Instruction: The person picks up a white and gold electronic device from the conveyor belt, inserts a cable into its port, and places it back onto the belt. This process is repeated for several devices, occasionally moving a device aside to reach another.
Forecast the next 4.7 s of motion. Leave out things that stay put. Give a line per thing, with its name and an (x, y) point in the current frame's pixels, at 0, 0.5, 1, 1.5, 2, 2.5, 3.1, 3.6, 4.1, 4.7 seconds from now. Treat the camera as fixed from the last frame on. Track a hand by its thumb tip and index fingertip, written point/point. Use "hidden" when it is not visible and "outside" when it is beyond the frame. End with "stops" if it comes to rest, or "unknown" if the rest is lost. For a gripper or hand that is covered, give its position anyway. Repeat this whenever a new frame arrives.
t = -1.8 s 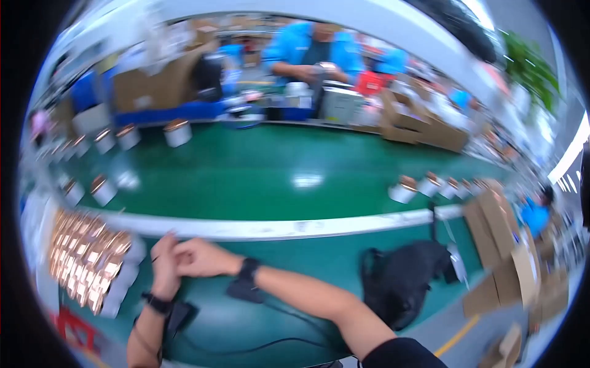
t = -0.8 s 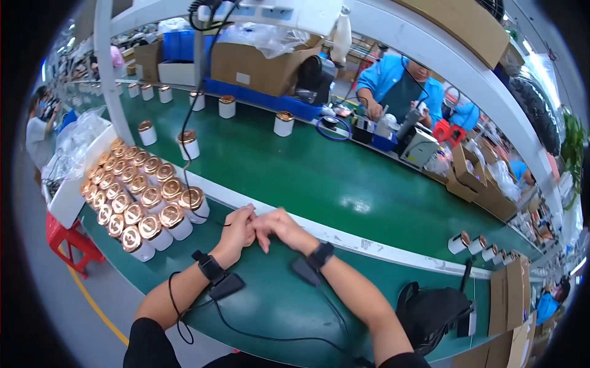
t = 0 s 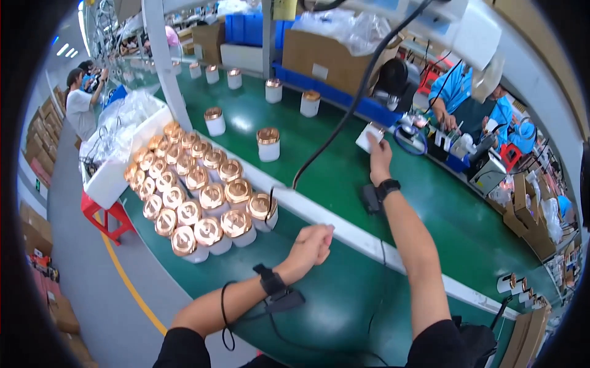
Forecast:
black cable with plug: (284, 189) (251, 221) (254, 222) (268, 211) (276, 208) (276, 182) (270, 216) (273, 211) (269, 204) (291, 214)
white device with gold lid: (371, 138) (355, 248) (361, 249) (363, 251) (436, 261) stops
white device with gold lid: (268, 144) (268, 144) (268, 144) (268, 144) (268, 144) (321, 183) (362, 253) (359, 249) (382, 231) (431, 238)
white device with gold lid: (310, 103) (310, 103) (310, 103) (310, 103) (310, 103) (310, 103) (310, 103) (310, 103) (310, 103) (354, 132)
left hand: (329, 225)/(325, 242) (335, 240)/(323, 257) (339, 244)/(325, 258) (344, 241)/(330, 256) (330, 229)/(320, 246) (312, 218)/(311, 235) (341, 236)/(328, 253) (342, 233)/(327, 253) (336, 232)/(323, 251) (335, 232)/(324, 252)
right hand: (369, 135)/(370, 133) (367, 227)/(360, 213) (359, 232)/(368, 215) (357, 232)/(362, 214) (394, 198)/(413, 199) (313, 183)/(317, 172) (355, 229)/(362, 210) (354, 227)/(358, 212) (384, 211)/(390, 201) (357, 129)/(374, 123)

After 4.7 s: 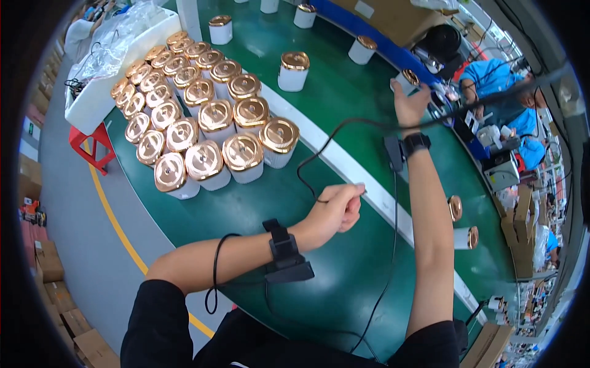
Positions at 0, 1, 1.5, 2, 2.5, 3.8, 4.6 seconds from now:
black cable with plug: (313, 155) (291, 149) (291, 145) (310, 137) (323, 134) (299, 154) (313, 138)
white device with gold lid: (406, 82) (398, 217) (405, 225) (402, 214) (464, 266) stops
white device with gold lid: (293, 71) (293, 71) (293, 71) (293, 71) (293, 71) (403, 227) (455, 241)
left hand: (360, 187)/(344, 209) (363, 198)/(347, 215) (365, 199)/(343, 212) (365, 194)/(343, 208) (360, 191)/(343, 207) (370, 201)/(350, 214) (366, 199)/(343, 210)
right hand: (396, 82)/(416, 82) (393, 189)/(394, 172) (385, 191)/(392, 173) (396, 184)/(404, 169) (366, 120)/(386, 102) (383, 194)/(393, 176) (425, 147)/(444, 153)

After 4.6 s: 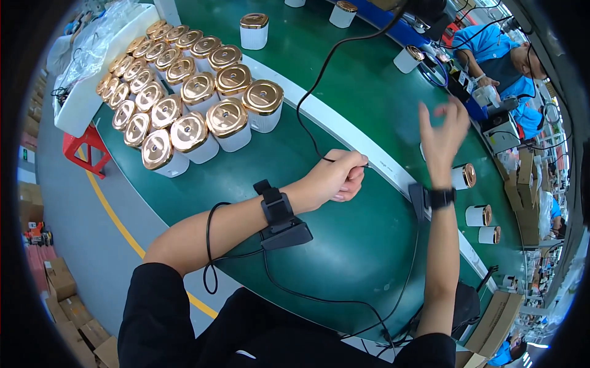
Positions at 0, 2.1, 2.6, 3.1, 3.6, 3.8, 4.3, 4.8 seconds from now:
black cable with plug: (301, 101) (293, 119) (293, 106) (326, 97) (312, 105) (306, 104) (294, 122) (308, 108)
white device with gold lid: (408, 59) (393, 173) (411, 154) (483, 222) stops
white device with gold lid: (254, 31) (254, 31) (254, 31) (254, 31) (375, 135) (395, 169) (397, 178) (393, 172)
left hand: (364, 160)/(341, 173) (371, 162)/(354, 185) (369, 157)/(351, 179) (368, 149)/(351, 173) (363, 158)/(349, 175) (369, 160)/(357, 178) (369, 166)/(354, 183) (370, 155)/(353, 172)
right hand: (423, 106)/(443, 112) (386, 156)/(389, 137) (400, 145)/(425, 128) (353, 72)/(374, 52) (407, 117)/(384, 105) (412, 149)/(393, 132) (389, 158)/(388, 135) (388, 148)/(402, 123)

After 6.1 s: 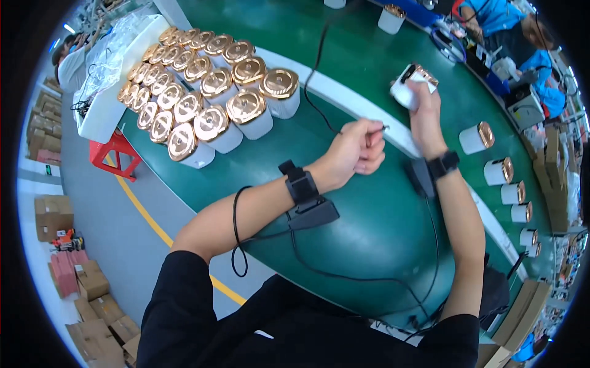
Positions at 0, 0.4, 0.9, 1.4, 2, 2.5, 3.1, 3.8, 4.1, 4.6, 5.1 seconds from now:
black cable with plug: (306, 85) (294, 93) (293, 94) (298, 89) (320, 91) (291, 83) (277, 102) (294, 89) (294, 86) (312, 99) (305, 83)
white device with gold lid: (413, 86) (424, 155) (427, 161) (454, 140) (516, 201) stops
white device with gold lid: (391, 18) (391, 18) (391, 18) (391, 18) (424, 35) (401, 124) (402, 136) (400, 133) (453, 130) (475, 150) (475, 150)
white device with gold lid: (335, 3) (335, 3) (335, 3) (335, 3) (335, 3) (335, 3) (335, 3) (335, 3) (335, 3) (404, 25) (405, 41)
left hand: (378, 124)/(365, 144) (385, 135)/(372, 156) (385, 137)/(371, 154) (379, 131)/(359, 149) (380, 133)/(365, 150) (370, 119)/(356, 143) (370, 129)/(358, 154) (375, 126)/(361, 150) (374, 124)/(360, 147) (374, 122)/(362, 147) (364, 119)/(354, 142)
right hand: (419, 81)/(415, 75) (412, 131)/(415, 107) (403, 130)/(411, 109) (461, 114)/(477, 118) (412, 31)/(434, 39) (399, 119)/(396, 102) (387, 129)/(398, 111) (399, 124)/(402, 106) (456, 123)/(470, 123) (396, 36)/(420, 37) (406, 43)/(408, 45)

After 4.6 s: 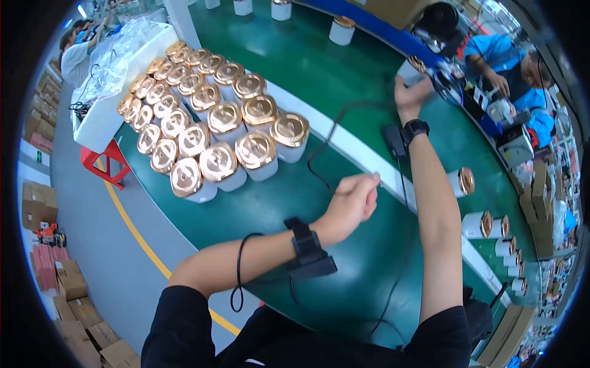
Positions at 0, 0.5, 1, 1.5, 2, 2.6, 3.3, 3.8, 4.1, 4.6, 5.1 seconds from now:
black cable with plug: (318, 147) (313, 129) (291, 131) (275, 143) (282, 138) (303, 129) (302, 119) (282, 124) (271, 127) (270, 134) (282, 126)
white device with gold lid: (412, 70) (410, 87) (410, 180) (421, 190) (415, 191) (488, 212) stops
white device with gold lid: (342, 30) (342, 30) (342, 30) (342, 30) (342, 30) (342, 30) (384, 70) (406, 180) (408, 185) (414, 191) (459, 174)
left hand: (377, 174)/(365, 198) (367, 170)/(356, 192) (367, 165)/(360, 187) (372, 170)/(359, 192) (374, 169)/(356, 190) (373, 165)/(357, 187) (367, 163)/(351, 185) (361, 165)/(350, 186) (360, 168)/(347, 187) (368, 170)/(353, 191) (371, 177)/(353, 194)
right hand: (399, 77)/(422, 79) (410, 87)/(411, 87) (404, 156)/(399, 138) (387, 166)/(398, 143) (387, 164)/(396, 142) (384, 103)/(404, 94) (379, 68)/(389, 69) (397, 156)/(389, 138) (388, 160)/(385, 140) (387, 161)/(380, 144) (427, 146)/(434, 140)

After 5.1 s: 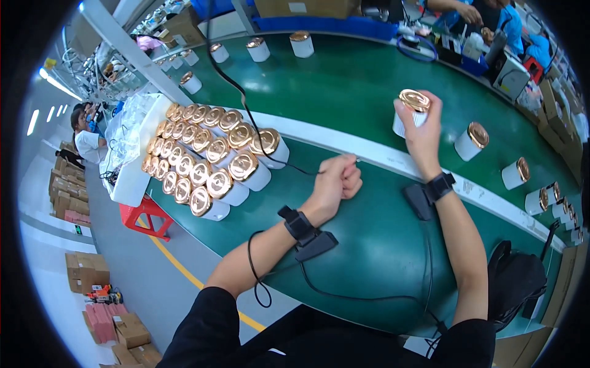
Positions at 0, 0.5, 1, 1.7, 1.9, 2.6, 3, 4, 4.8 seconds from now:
black cable with plug: (258, 138) (267, 143) (275, 140) (301, 136) (301, 140) (296, 140) (269, 136) (270, 151) (276, 144)
white device with gold lid: (411, 113) (426, 120) stops
white device with gold lid: (301, 44) (301, 44) (319, 48) (290, 56) (292, 52) (324, 63) (346, 148) (376, 151) (365, 151)
left hand: (352, 155)/(341, 176) (353, 154)/(341, 176) (353, 158)/(342, 174) (355, 158)/(357, 170) (359, 158)/(363, 169) (337, 142)/(335, 165) (329, 143)/(326, 167) (361, 149)/(360, 178) (356, 147)/(356, 175)
right hand: (398, 106)/(407, 99) (322, 58)/(340, 47) (317, 55)/(332, 45) (285, 62)/(304, 42) (293, 61)/(307, 41) (336, 49)/(329, 59) (356, 139)/(363, 121) (374, 127)/(383, 119) (380, 126)/(376, 118)

